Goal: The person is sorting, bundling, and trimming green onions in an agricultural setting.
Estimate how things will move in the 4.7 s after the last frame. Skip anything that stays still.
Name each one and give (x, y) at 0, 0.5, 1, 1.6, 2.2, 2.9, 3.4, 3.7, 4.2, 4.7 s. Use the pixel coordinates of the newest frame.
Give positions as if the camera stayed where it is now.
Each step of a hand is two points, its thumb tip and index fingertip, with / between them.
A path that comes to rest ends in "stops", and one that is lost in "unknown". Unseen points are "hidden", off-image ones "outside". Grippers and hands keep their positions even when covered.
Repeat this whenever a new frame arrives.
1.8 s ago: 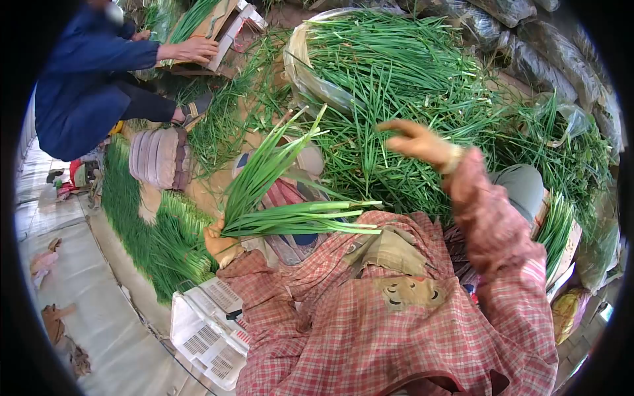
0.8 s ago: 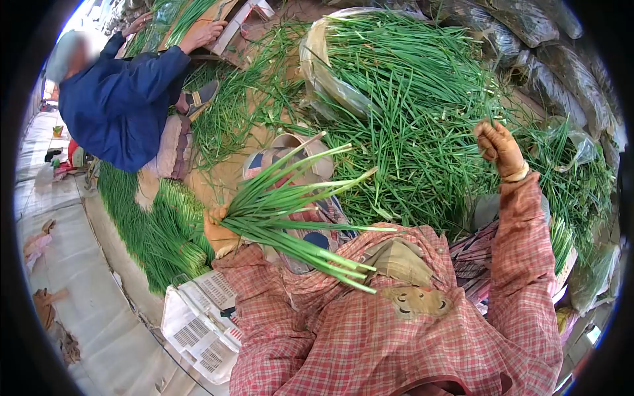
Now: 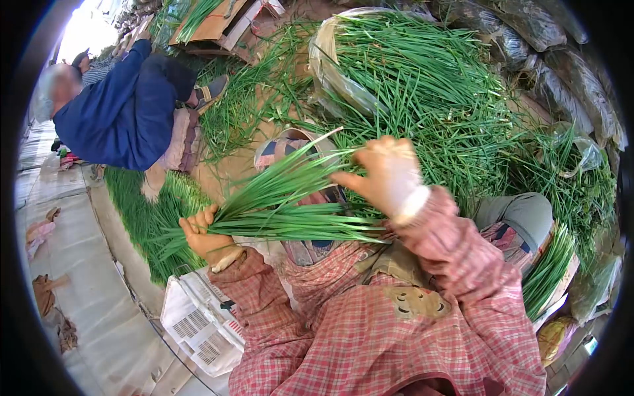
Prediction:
small handful of green onions: (272, 203) (255, 213) (233, 202) (494, 210) (483, 214) (468, 220) (474, 214) (476, 211) (472, 218) (463, 242)
left hand: (179, 217)/(195, 231) (166, 220)/(189, 235) (119, 200)/(151, 224) (466, 317)/(480, 305) (382, 146)/(372, 121) (409, 154)/(411, 152) (439, 257)/(416, 267) (393, 179)/(387, 151) (480, 193)/(494, 179) (455, 166)/(478, 174)
right hand: (340, 174)/(362, 162) (322, 215)/(306, 198) (486, 181)/(498, 160) (506, 155)/(473, 112) (461, 255)/(459, 219) (448, 267)/(448, 249) (455, 247)/(455, 236) (459, 242)/(451, 216) (527, 62)/(490, 44) (423, 156)/(418, 160)

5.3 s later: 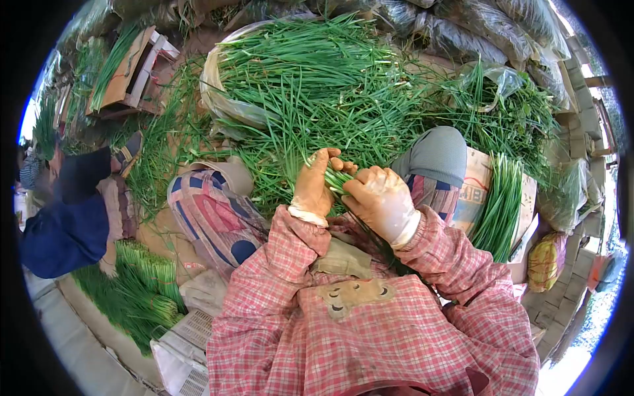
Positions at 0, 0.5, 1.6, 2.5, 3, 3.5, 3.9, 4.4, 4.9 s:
small handful of green onions: (362, 213) (355, 209) (221, 117) (359, 61) (451, 85) (598, 161) (556, 243) hidden hidden
left hand: (322, 148)/(335, 152) (314, 154)/(328, 155) (106, 116)/(111, 121) outside outside (613, 146)/(601, 136) (538, 186)/(531, 172) (511, 201)/(500, 180) (507, 205)/(499, 180)
right hand: (352, 197)/(361, 194) (344, 195)/(350, 196) (512, 163)/(505, 148) (417, 107)/(414, 101) (492, 159)/(483, 158) (561, 210)/(605, 175) (552, 238)/(566, 223) (513, 200)/(520, 199) (521, 191)/(524, 187)

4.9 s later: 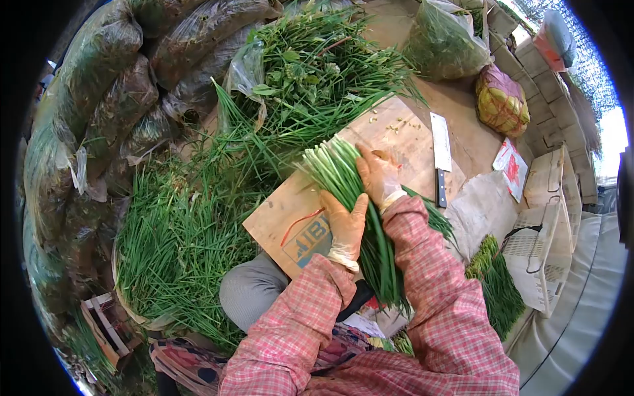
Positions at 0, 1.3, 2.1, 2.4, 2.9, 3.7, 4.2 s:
red plastic tie: (300, 221) (396, 162) (353, 187) (360, 194) (375, 177) stops
left hand: (356, 198)/(323, 185) (307, 237)/(302, 239) (348, 205)/(348, 196) (349, 204)/(352, 200) (367, 181)/(363, 185) stops
right hand: (358, 161)/(363, 144) (385, 164)/(390, 164) (374, 171)/(383, 168) (366, 178)/(375, 178) (368, 178)/(373, 178) (371, 179)/(374, 178) (375, 180)/(373, 179)

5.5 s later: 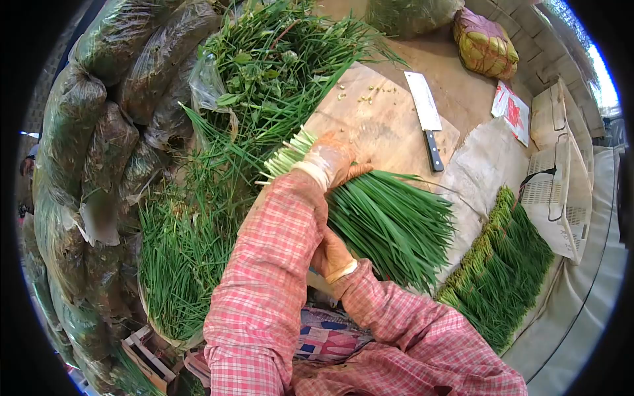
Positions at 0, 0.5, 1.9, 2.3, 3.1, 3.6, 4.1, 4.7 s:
large bundle of green onions: (362, 203) (354, 227) (406, 142) (368, 165) (348, 169) (332, 168) (318, 179) (65, 220)
red plastic tie: hidden hidden hidden (338, 193) (316, 189) hidden hidden hidden
left hand: (370, 168)/(351, 160) (319, 269)/(308, 202) (340, 234)/(341, 155) (330, 197)/(317, 157) (317, 186)/(306, 174) (321, 201)/(309, 177) (339, 200)/(339, 184) (106, 219)/(69, 163)
right hand: (316, 217)/(302, 210) (290, 237)/(292, 216) (334, 226)/(339, 188) (369, 226)/(360, 221) (311, 202)/(310, 201) (349, 200)/(338, 194) (303, 182)/(299, 166) (373, 299)/(346, 277)

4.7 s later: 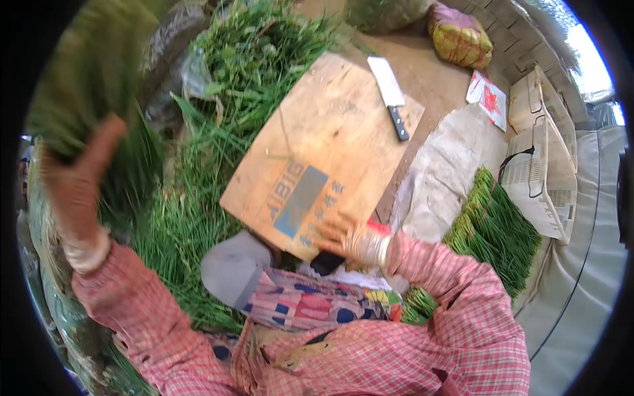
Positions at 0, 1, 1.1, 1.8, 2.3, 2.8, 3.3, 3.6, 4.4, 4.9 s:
large bundle of green onions: (99, 109) (245, 154) (244, 157) (246, 192) (251, 193) (251, 181) (242, 188) (250, 194) (564, 315) (515, 311)
red plastic tie: hidden (277, 166) (278, 168) (272, 178) (270, 179) (271, 183) (273, 186) (287, 197) (489, 338) (511, 302)
black-handled cleaver: (389, 94) (389, 94) (389, 94) (375, 143) (329, 187) (323, 171) (324, 171) (343, 157) (393, 120) (393, 120)
left hand: (119, 132)/(100, 94) (325, 181)/(315, 132) (324, 177)/(312, 132) (316, 187)/(301, 157) (315, 184)/(302, 159) (310, 173)/(303, 161) (313, 183)/(304, 162) (304, 202)/(295, 171) (489, 309)/(551, 199) (437, 257)/(470, 216)
right hand: (346, 261)/(316, 235) (341, 69)/(359, 46) (361, 76)/(379, 54) (388, 185)/(392, 167) (354, 225)/(357, 218) (341, 196)/(348, 196) (340, 198)/(342, 197) (353, 155)/(355, 152) (396, 355)/(548, 240) (502, 313)/(523, 294)

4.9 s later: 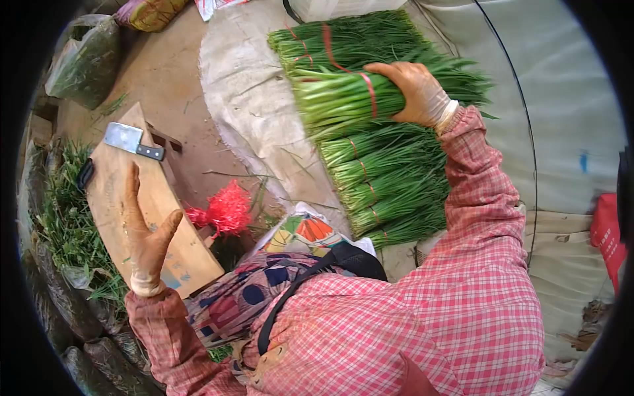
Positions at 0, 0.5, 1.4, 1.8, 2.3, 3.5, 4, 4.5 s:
large bundle of green onions: (381, 96) (367, 171) (436, 232) (419, 222) (397, 204) hidden hidden hidden
red plastic tie: (371, 93) (351, 175) (417, 256) (387, 250) hidden hidden hidden hidden
red plastic tie: hidden hidden hidden hidden hidden (152, 219) (130, 271) (120, 243)
left hand: (171, 212)/(133, 166) (217, 270)/(210, 253) (223, 289)/(219, 289) (232, 294)/(225, 295) (231, 292)/(224, 295) (137, 222)/(128, 206) (123, 303)/(109, 304) (154, 259)/(131, 245)
right hand: (385, 113)/(369, 70) (353, 193)/(359, 163) (419, 249)/(409, 243) (394, 245)/(387, 238) (311, 185)/(319, 187) (162, 280)/(175, 278) (110, 223)/(113, 221) (139, 162)/(128, 151)

